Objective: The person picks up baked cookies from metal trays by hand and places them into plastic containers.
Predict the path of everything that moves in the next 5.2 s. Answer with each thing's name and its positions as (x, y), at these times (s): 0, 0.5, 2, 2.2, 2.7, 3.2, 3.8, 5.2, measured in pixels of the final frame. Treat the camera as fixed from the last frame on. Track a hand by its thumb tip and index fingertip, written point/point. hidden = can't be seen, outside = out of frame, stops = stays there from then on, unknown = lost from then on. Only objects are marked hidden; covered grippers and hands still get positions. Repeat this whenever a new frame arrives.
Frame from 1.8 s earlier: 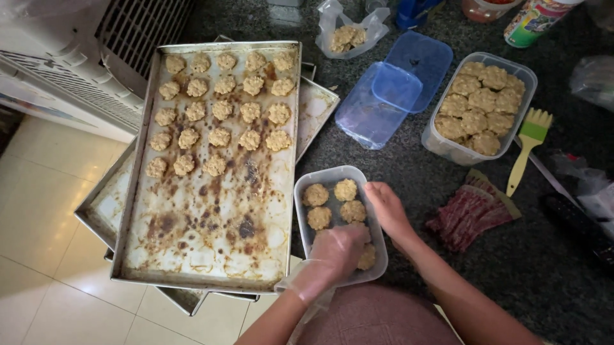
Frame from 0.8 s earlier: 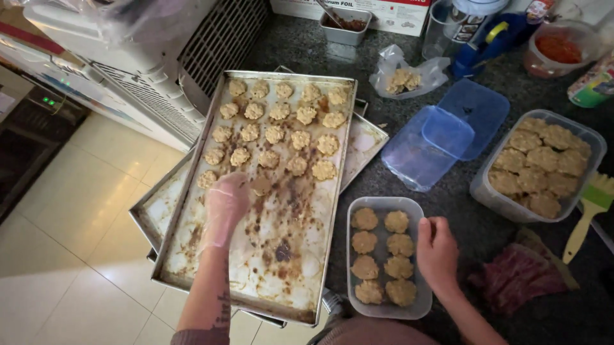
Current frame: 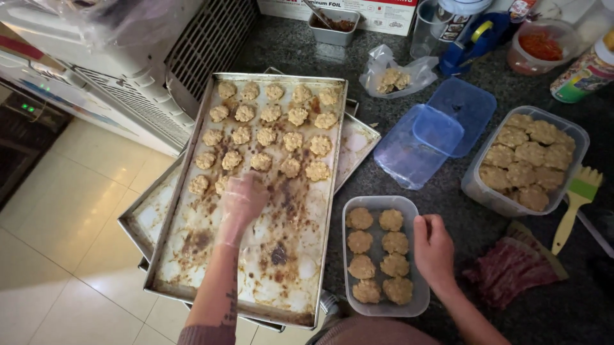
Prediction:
flower-shaped oat cookie: (255, 183) (307, 207) (367, 292) stops
flower-shaped oat cookie: (222, 185) (222, 185) (222, 185) (223, 183) (226, 179) (231, 182) (290, 205) (363, 268)
left hand: (256, 196)/(264, 181) (322, 209)/(323, 201) (288, 195)/(291, 188) (239, 190)/(240, 184) (225, 184)/(234, 184) (242, 188)/(231, 186) (295, 206)/(293, 193) (198, 197)/(196, 189)

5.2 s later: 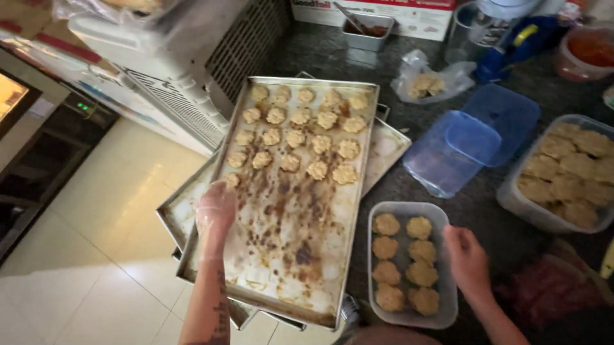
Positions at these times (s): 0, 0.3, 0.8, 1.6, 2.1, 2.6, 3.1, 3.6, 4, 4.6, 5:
flower-shaped oat cookie: (231, 180) (227, 174) (239, 177) (404, 256) (421, 274) stops
flower-shaped oat cookie: (344, 174) (344, 174) (344, 174) (344, 174) (344, 174) (344, 174) (343, 169) (341, 169) (373, 195) (425, 251) (422, 251)
left hand: (229, 191)/(227, 184) (231, 175)/(234, 184) (233, 178)/(237, 187) (398, 266)/(409, 259) (395, 268)/(389, 266) (313, 174)/(313, 171) (352, 175)/(349, 172) (345, 187)/(348, 185) (384, 204)/(382, 191) (428, 244)/(426, 241) (380, 201)/(386, 193)

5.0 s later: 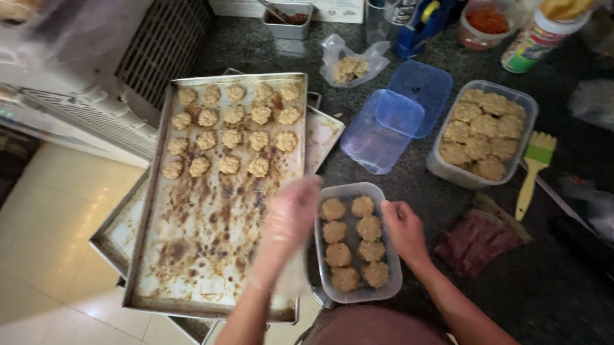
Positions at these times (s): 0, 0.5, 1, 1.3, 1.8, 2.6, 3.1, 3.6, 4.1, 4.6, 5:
flower-shaped oat cookie: (258, 167) (254, 162) (258, 163) (269, 169) (339, 230) (334, 231) stops
flower-shaped oat cookie: (228, 165) (228, 165) (228, 165) (228, 165) (228, 165) (228, 165) (228, 165) (230, 162) (276, 181) (362, 206) (364, 208)
left hand: (317, 188)/(321, 180) (268, 169)/(260, 170) (272, 175)/(263, 168) (281, 173)/(280, 166) (342, 230)/(345, 229) (325, 195)/(339, 189) (209, 170)/(220, 153) (237, 169)/(238, 162) (285, 183)/(281, 166) (367, 204)/(360, 200) (352, 211)/(357, 202)

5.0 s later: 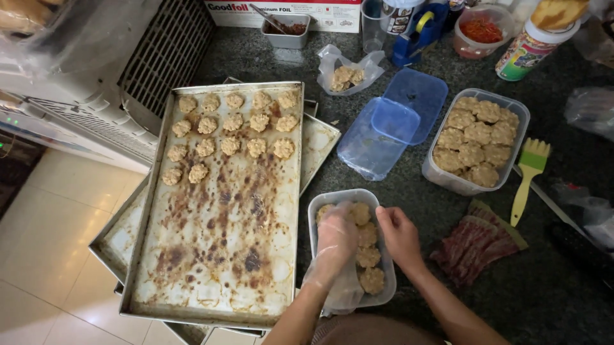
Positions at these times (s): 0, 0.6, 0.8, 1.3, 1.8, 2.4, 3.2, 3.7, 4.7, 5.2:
flower-shaped oat cookie: (198, 173) (198, 173) (198, 173) (193, 167) (205, 163) (213, 180) (331, 211) stops
left hand: (347, 216)/(353, 208) (335, 221)/(337, 203) (262, 189)/(262, 176) (193, 174)/(204, 173) (207, 160)/(205, 160) (217, 180)/(219, 182) (332, 220)/(333, 215) (329, 217)/(332, 222) (324, 202)/(339, 200) (211, 209)/(214, 199)
right hand: (379, 208)/(379, 217) (382, 210)/(382, 218) (383, 210)/(382, 215) (385, 211)/(383, 222) (385, 208)/(384, 224) (384, 209)/(381, 220) (378, 210)/(377, 218) (379, 207)/(378, 217) (379, 210)/(379, 217) (379, 212)/(387, 231)

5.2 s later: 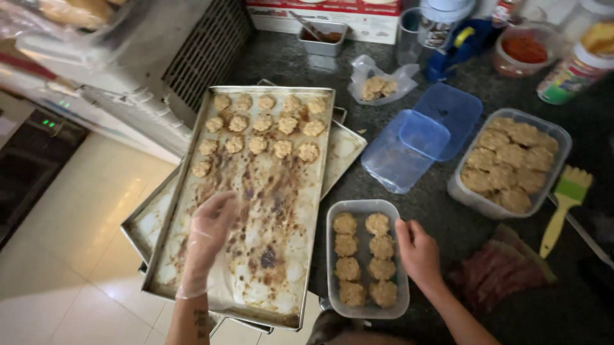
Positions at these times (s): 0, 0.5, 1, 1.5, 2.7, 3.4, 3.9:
flower-shaped oat cookie: (201, 169) (201, 169) (207, 169) (215, 186) (384, 289) stops
left hand: (236, 203)/(239, 194) (205, 177)/(207, 181) (215, 170)/(207, 168) (224, 185)/(221, 182) (392, 289)/(389, 286) (354, 237)/(364, 230) (304, 154)/(311, 145)
right hand: (399, 225)/(405, 245) (414, 222)/(416, 240) (419, 229)/(420, 239) (411, 225)/(409, 238) (406, 221)/(409, 237) (406, 223)/(407, 236) (403, 218)/(406, 236)

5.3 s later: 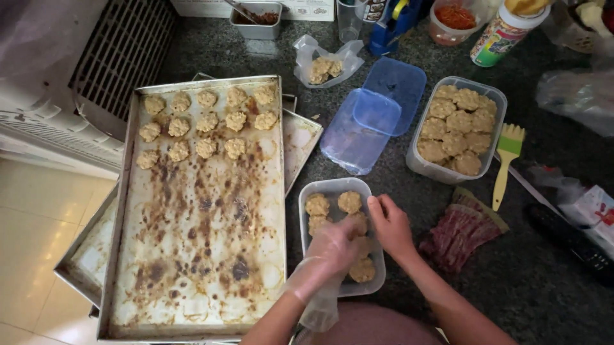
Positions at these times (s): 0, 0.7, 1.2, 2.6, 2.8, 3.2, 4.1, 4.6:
flower-shaped oat cookie: (234, 149) (234, 149) (233, 143) (357, 221) stops
left hand: (365, 239)/(365, 230) (311, 202)/(312, 193) (254, 140)/(237, 135) (358, 213)/(358, 207) (357, 218)/(358, 213) (315, 198)/(316, 190) (200, 146)/(206, 140) (215, 149)/(218, 154)
right hand: (371, 199)/(371, 210) (373, 201)/(374, 213) (371, 199)/(377, 219) (372, 201)/(370, 215) (370, 201)/(371, 214) (373, 200)/(372, 212) (373, 201)/(381, 220) (373, 200)/(380, 220)

